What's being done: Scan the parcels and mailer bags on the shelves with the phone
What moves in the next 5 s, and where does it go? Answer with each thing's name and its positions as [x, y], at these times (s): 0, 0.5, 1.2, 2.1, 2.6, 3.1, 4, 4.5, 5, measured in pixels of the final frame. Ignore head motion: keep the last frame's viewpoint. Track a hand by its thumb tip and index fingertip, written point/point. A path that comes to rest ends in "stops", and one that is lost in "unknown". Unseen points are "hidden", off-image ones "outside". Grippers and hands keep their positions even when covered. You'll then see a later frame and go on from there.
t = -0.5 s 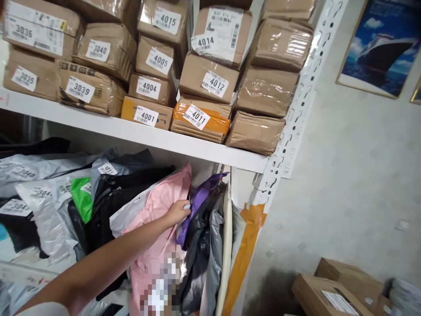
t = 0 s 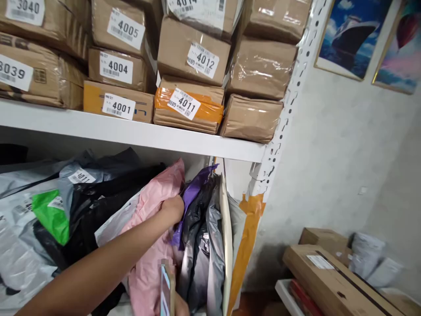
smartphone: [180, 244] [189, 206] [199, 197] [200, 185] [194, 182] [193, 201] [193, 263] outside [169, 315]
pink mailer bag: [153, 241] [153, 241] [135, 264] [102, 244] [119, 188] stops
light gray mailer bag: hidden [175, 242] [167, 246] [147, 237] [138, 242] [136, 244] [126, 241] [126, 236] [125, 236]
left hand: [179, 205]/[179, 202] [186, 202]/[184, 201] [179, 213]/[174, 206] [148, 209]/[133, 215] [134, 203]/[120, 211] [133, 203]/[123, 210] [119, 216]/[115, 219] [119, 216]/[115, 215] unknown

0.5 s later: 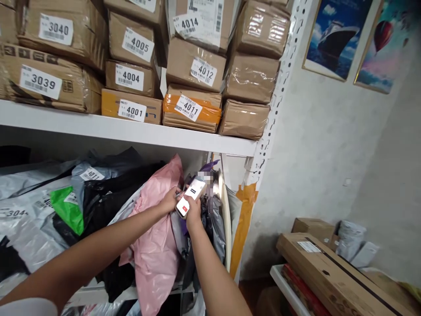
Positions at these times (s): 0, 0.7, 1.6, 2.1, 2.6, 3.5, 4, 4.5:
smartphone: [191, 197] [200, 189] [200, 179] [194, 176] [195, 192] [197, 243] [188, 291] [180, 281]
pink mailer bag: [157, 239] [146, 248] [118, 229] [128, 182] stops
light gray mailer bag: [179, 230] [172, 234] [155, 225] [147, 230] [145, 232] [135, 229] [135, 226] [135, 226]
left hand: [187, 195]/[185, 194] [182, 205]/[176, 200] [154, 201]/[141, 207] [142, 196]/[128, 203] [140, 197]/[131, 203] [128, 208]/[125, 211] [128, 208]/[124, 207] unknown
right hand: [182, 193]/[185, 186] [193, 185]/[192, 184] [191, 181]/[193, 183] [187, 183]/[194, 184] [185, 202]/[195, 192] [201, 236]/[191, 236] [212, 277]/[174, 280] [203, 268]/[187, 254]

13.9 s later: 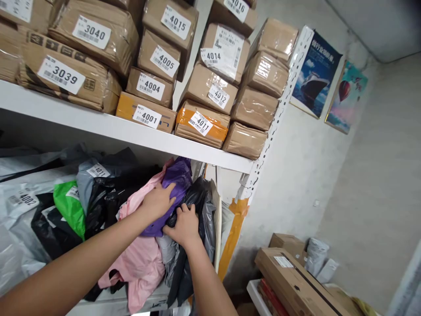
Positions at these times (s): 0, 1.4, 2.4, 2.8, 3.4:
smartphone: hidden hidden outside [160, 275] [159, 275]
purple mailer bag: [171, 195] [161, 191] [160, 190] stops
black mailer bag: [187, 237] [197, 227] stops
left hand: [170, 197]/[172, 186] [151, 200]/[154, 187] [149, 201]/[153, 190] stops

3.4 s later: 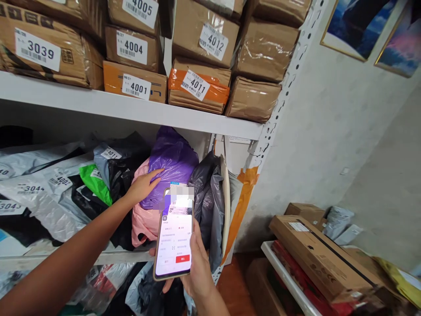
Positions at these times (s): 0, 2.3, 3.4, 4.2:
smartphone: [174, 233] [188, 273] [162, 269] [165, 268]
purple mailer bag: [169, 165] [179, 169] [184, 170] [182, 171]
left hand: [160, 178]/[164, 169] [180, 174]/[177, 156] [185, 181]/[181, 171] [186, 179]/[181, 175]
right hand: [191, 231]/[184, 215] [202, 289]/[177, 270] [161, 257]/[164, 254] [159, 271]/[162, 264]

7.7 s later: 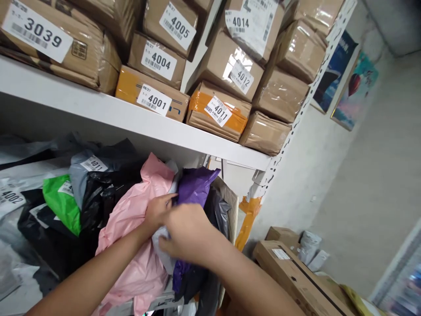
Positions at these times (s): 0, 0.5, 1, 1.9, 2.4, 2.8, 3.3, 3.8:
light gray mailer bag: hidden [164, 227] [171, 230] [185, 230] stops
purple mailer bag: [193, 206] [187, 227] [188, 216] [186, 210] stops
black mailer bag: [203, 263] [203, 263] [203, 263] [209, 243] [207, 247] [210, 226] [211, 229] [213, 227]
right hand: [168, 236]/[168, 225] [172, 201]/[176, 198] [175, 205]/[178, 199] [197, 239]/[192, 228] [180, 252]/[190, 233] [177, 248]/[180, 239] [178, 249]/[179, 245] [172, 244]/[180, 229]

